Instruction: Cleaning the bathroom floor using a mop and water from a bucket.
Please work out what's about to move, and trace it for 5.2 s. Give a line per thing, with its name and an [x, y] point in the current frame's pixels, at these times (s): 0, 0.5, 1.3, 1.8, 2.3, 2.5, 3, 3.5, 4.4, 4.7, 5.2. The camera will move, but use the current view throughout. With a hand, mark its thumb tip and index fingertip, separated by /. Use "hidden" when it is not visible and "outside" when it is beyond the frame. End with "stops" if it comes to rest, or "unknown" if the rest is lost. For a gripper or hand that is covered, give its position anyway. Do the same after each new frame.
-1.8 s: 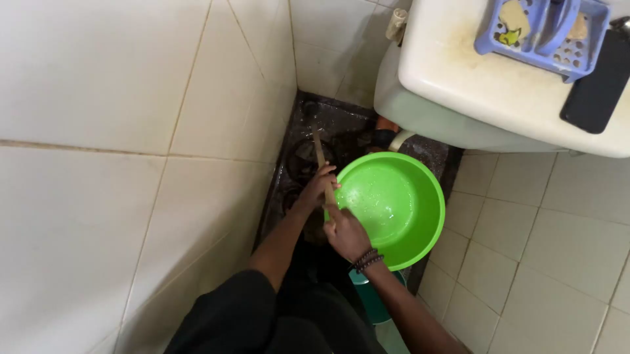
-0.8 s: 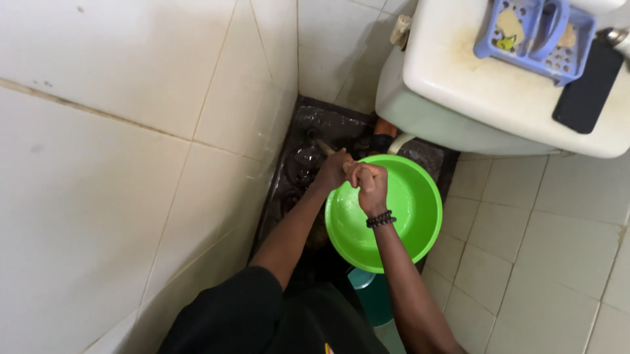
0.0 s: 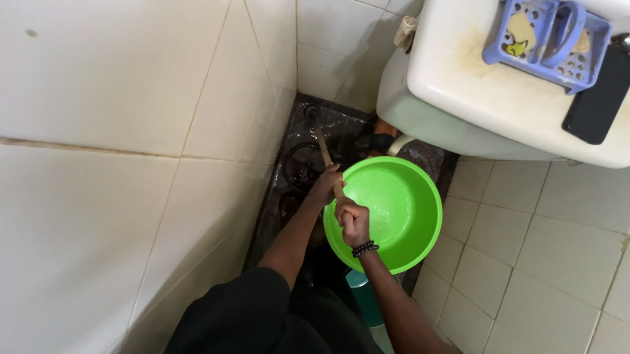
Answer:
mop with wooden handle: [327, 159] [326, 165] [333, 145] [332, 142] [311, 124] [324, 113] [319, 108] [331, 108] [345, 101] [322, 123] [325, 127]
left hand: [346, 182]/[338, 182] [341, 191]/[335, 191] [353, 169]/[348, 167] [345, 152]/[337, 149] [326, 151]/[315, 149] [336, 115]/[328, 113] [350, 126]/[341, 127] [338, 137]/[341, 111] [363, 108]/[346, 105] [344, 133]/[329, 130] [349, 157]/[336, 149]
right hand: [343, 212]/[343, 222] [345, 219]/[342, 233] [361, 185]/[357, 199] [344, 144]/[340, 163] [312, 147]/[310, 165] [340, 93]/[331, 118] [354, 110]/[340, 134] [350, 101]/[346, 124] [323, 98]/[331, 84] [337, 112]/[331, 102] [317, 156]/[317, 162]

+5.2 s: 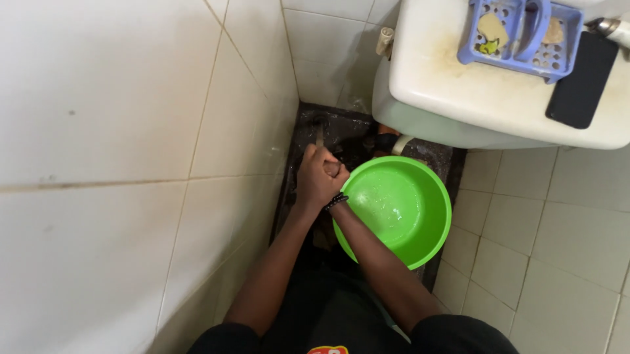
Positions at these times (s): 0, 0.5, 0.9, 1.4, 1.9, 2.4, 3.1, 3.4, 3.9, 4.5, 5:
mop with wooden handle: [320, 141] [318, 133] [325, 112] [335, 84] [346, 54] [329, 93] [329, 79] [331, 72] [321, 99] [339, 95] [350, 84]
left hand: [343, 167]/[331, 161] [348, 152]/[333, 141] [352, 56]/[339, 46] [372, 46]/[358, 29] [345, 44]/[351, 41] [339, 106]/[341, 97] [341, 86]/[342, 86] [343, 85]/[340, 84] [332, 95]/[333, 90] [359, 140]/[333, 121] [343, 84]/[344, 90]
right hand: [316, 168]/[316, 174] [320, 159]/[315, 168] [337, 93]/[326, 92] [346, 40]/[337, 43] [350, 46]/[347, 71] [329, 70]/[336, 93] [335, 37]/[335, 61] [340, 40]/[338, 57] [333, 64]/[324, 86] [344, 64]/[344, 88] [354, 62]/[347, 81]

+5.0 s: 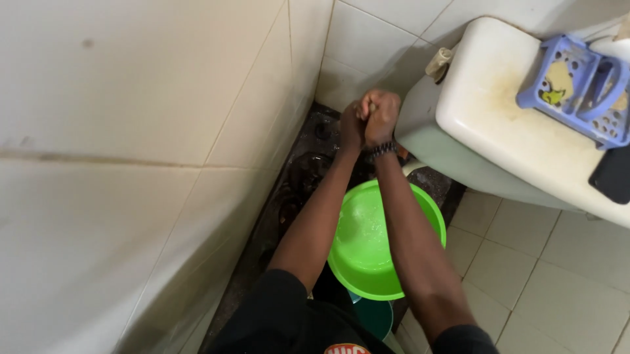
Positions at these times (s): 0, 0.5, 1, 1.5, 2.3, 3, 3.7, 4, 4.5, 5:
mop with wooden handle: [370, 109] [348, 107] [356, 78] [362, 77] [357, 79] [349, 86] [338, 94] [358, 98] [348, 98] [353, 94]
left hand: [362, 106]/[361, 112] [353, 109]/[347, 112] [356, 90]/[354, 93] [354, 87]/[356, 91] [356, 97]/[353, 98] [354, 100]/[348, 98] [347, 105]/[345, 101] [359, 113]/[353, 109] [356, 113]/[353, 109] [345, 97]/[335, 104]
right hand: [382, 91]/[370, 108] [354, 86]/[346, 106] [369, 46]/[353, 73] [374, 45]/[359, 72] [366, 54]/[356, 80] [355, 62]/[346, 83] [352, 71]/[337, 87] [364, 76]/[352, 98] [350, 76]/[345, 98] [368, 64]/[350, 85]

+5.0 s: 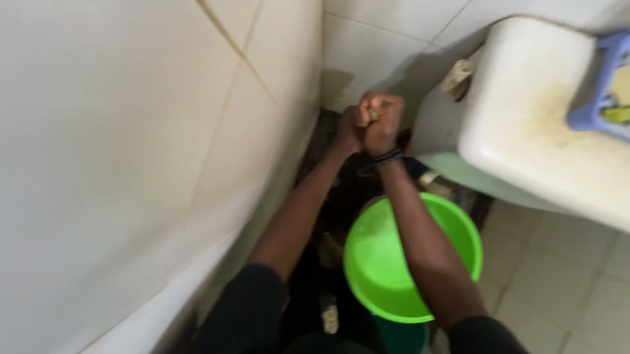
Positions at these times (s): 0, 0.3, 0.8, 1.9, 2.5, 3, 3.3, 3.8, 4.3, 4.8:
mop with wooden handle: [372, 116] [369, 112] [375, 114] [378, 113] [374, 106] [373, 71] [364, 72] [369, 87] [374, 117] [374, 118]
left hand: [362, 114]/[352, 120] [374, 122]/[367, 123] [374, 126]/[367, 124] [383, 121]/[379, 120] [378, 115]/[372, 117] [381, 82]/[378, 83] [376, 82]/[370, 84] [375, 99]/[365, 105] [378, 124]/[370, 125] [376, 123]/[368, 125]
right hand: [388, 96]/[368, 117] [379, 93]/[371, 119] [382, 100]/[371, 122] [387, 99]/[377, 119] [379, 93]/[377, 110] [389, 38]/[381, 62] [377, 40]/[377, 62] [375, 67]/[375, 87] [379, 108]/[375, 126] [377, 109]/[373, 126]

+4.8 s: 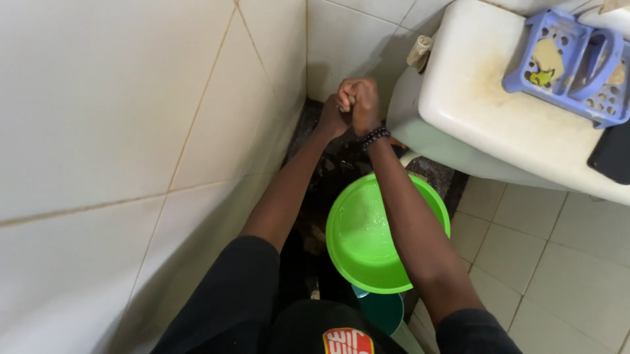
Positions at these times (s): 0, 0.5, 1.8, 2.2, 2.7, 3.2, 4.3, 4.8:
mop with wooden handle: [350, 100] [344, 90] [349, 91] [348, 82] [342, 96] [346, 91] [346, 79] [348, 90]
left hand: [355, 109]/[347, 111] [345, 93]/[339, 99] [354, 103]/[350, 104] [351, 99]/[345, 102] [351, 104]/[347, 100] [356, 102]/[352, 98] [351, 97]/[348, 93] [357, 101]/[351, 99]
right hand: [350, 86]/[347, 104] [345, 71]/[341, 93] [348, 75]/[347, 95] [347, 61]/[345, 87] [339, 78]/[338, 101] [345, 75]/[345, 96] [342, 60]/[342, 84] [346, 74]/[344, 95]

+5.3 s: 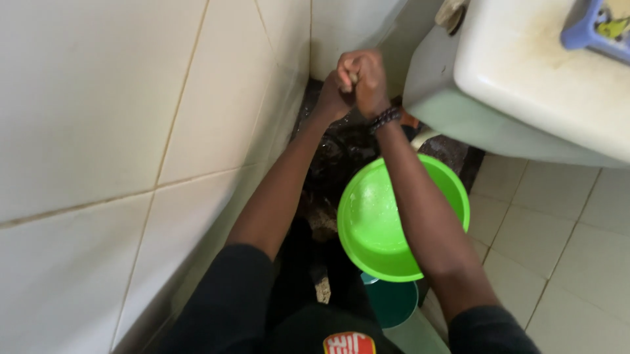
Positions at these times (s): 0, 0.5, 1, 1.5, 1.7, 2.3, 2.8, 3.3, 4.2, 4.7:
mop with wooden handle: [352, 78] [353, 80] [351, 78] [354, 72] [353, 89] [353, 80] [357, 72] [350, 57] [358, 69] [359, 66]
left hand: [359, 90]/[355, 85] [361, 92]/[354, 90] [361, 89]/[353, 86] [360, 86]/[354, 84] [361, 94]/[355, 91] [360, 87]/[353, 85] [367, 84]/[358, 86] [359, 73]/[355, 77] [365, 79]/[354, 81] [366, 79]/[358, 77]
right hand: [352, 61]/[350, 85] [351, 62]/[349, 86] [349, 58]/[348, 85] [354, 50]/[351, 80] [349, 69]/[349, 94] [351, 62]/[349, 84] [357, 48]/[354, 77] [360, 24]/[347, 63] [356, 44]/[354, 75] [358, 44]/[353, 70]

